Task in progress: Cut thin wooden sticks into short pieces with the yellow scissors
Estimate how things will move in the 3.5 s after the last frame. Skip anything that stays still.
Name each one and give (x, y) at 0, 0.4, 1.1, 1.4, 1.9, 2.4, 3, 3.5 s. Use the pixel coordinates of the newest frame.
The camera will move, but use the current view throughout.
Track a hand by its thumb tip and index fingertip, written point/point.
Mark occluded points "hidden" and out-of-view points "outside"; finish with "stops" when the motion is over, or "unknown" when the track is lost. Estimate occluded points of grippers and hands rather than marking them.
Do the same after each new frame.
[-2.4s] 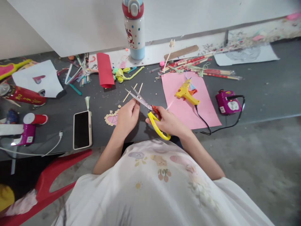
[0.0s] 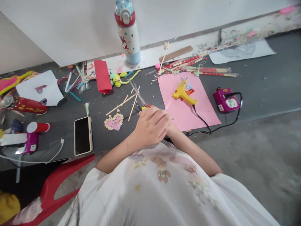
yellow and red handled scissors: (142, 102) (143, 102) (146, 108) (148, 111) (151, 112) stops
long thin wooden stick: (121, 105) (121, 105) (121, 105) (130, 103) (133, 105) stops
left hand: (166, 125)/(172, 119) (166, 120)/(168, 118) (150, 118)/(155, 114) (132, 106)/(131, 101) (134, 106)/(137, 107) (134, 107)/(137, 105) (133, 106)/(136, 103) (134, 105)/(136, 113)

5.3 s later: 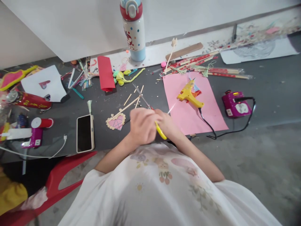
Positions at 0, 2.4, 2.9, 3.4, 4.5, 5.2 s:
yellow and red handled scissors: hidden (151, 104) (152, 104) (157, 112) (157, 117) (152, 105)
long thin wooden stick: (125, 109) (125, 109) (125, 109) (139, 100) (139, 107) (126, 102)
left hand: (154, 122)/(160, 118) (178, 125)/(181, 121) (177, 125)/(180, 120) (139, 111)/(141, 103) (138, 111)/(141, 114) (177, 130)/(183, 124)

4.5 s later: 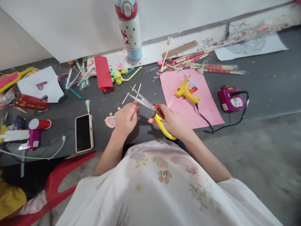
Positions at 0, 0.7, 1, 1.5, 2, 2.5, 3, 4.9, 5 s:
yellow and red handled scissors: (155, 113) (149, 101) (148, 101) (147, 100) (147, 100) (151, 112) (154, 115) (143, 106) (143, 106)
long thin wooden stick: (137, 104) (124, 100) (124, 100) (124, 100) (124, 100) (133, 103) (135, 109) (122, 105) (122, 105)
left hand: (136, 108)/(139, 111) (175, 124)/(180, 118) (171, 120)/(174, 118) (169, 118)/(171, 118) (153, 115)/(161, 109) (134, 106)/(135, 104) (135, 110)/(138, 113) (172, 122)/(173, 120) (171, 122)/(172, 120)
right hand: (148, 120)/(155, 111) (154, 110)/(154, 113) (157, 106)/(156, 107) (158, 106)/(155, 113) (147, 115)/(152, 116) (152, 122)/(151, 111) (153, 126)/(154, 112) unknown

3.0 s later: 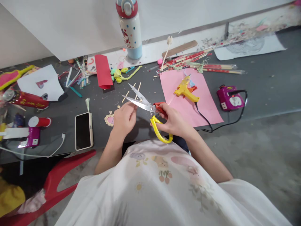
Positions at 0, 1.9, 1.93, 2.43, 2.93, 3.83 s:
yellow and red handled scissors: (153, 113) (143, 104) (142, 104) (143, 102) (142, 96) (147, 110)
long thin wooden stick: (135, 107) (122, 103) (122, 103) (122, 103) (122, 103) (130, 102)
left hand: (135, 108)/(137, 110) (171, 120)/(172, 118) (171, 119)/(171, 118) (170, 117)/(173, 116) (156, 111)/(162, 105) (131, 105)/(132, 104)

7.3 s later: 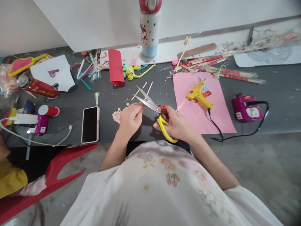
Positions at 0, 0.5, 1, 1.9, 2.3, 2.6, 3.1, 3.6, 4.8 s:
yellow and red handled scissors: (159, 114) (160, 114) (157, 113) (152, 110) (153, 112) (154, 116) stops
long thin wooden stick: (142, 106) (142, 109) (127, 104) (127, 104) (127, 104) (140, 106) (140, 107) (140, 107) (138, 105)
left hand: (143, 107)/(142, 115) (145, 107)/(142, 119) (151, 123)/(160, 117) (158, 131)/(154, 130) (145, 120)/(151, 116) (142, 108)/(143, 103) (142, 109)/(144, 109) (142, 107)/(144, 110) (142, 106)/(142, 112)

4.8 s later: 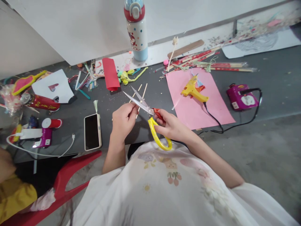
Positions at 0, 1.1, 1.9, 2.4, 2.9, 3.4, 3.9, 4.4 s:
yellow and red handled scissors: (152, 116) (152, 117) (147, 99) (148, 104) (149, 105) (156, 107) stops
long thin wooden stick: (135, 107) (134, 110) (126, 102) stops
left hand: (138, 107)/(139, 113) (138, 108)/(140, 109) (171, 118)/(173, 115) (178, 122)/(178, 120) (179, 122)/(180, 120) (155, 119)/(153, 114) (158, 124)/(152, 120) (159, 126)/(151, 124)
right hand: (153, 127)/(152, 117) (152, 127)/(151, 116) (152, 112)/(153, 115) (155, 111)/(152, 108) (154, 113)/(153, 110) (152, 115)/(157, 112) (152, 117)/(158, 113) (153, 119)/(160, 113)

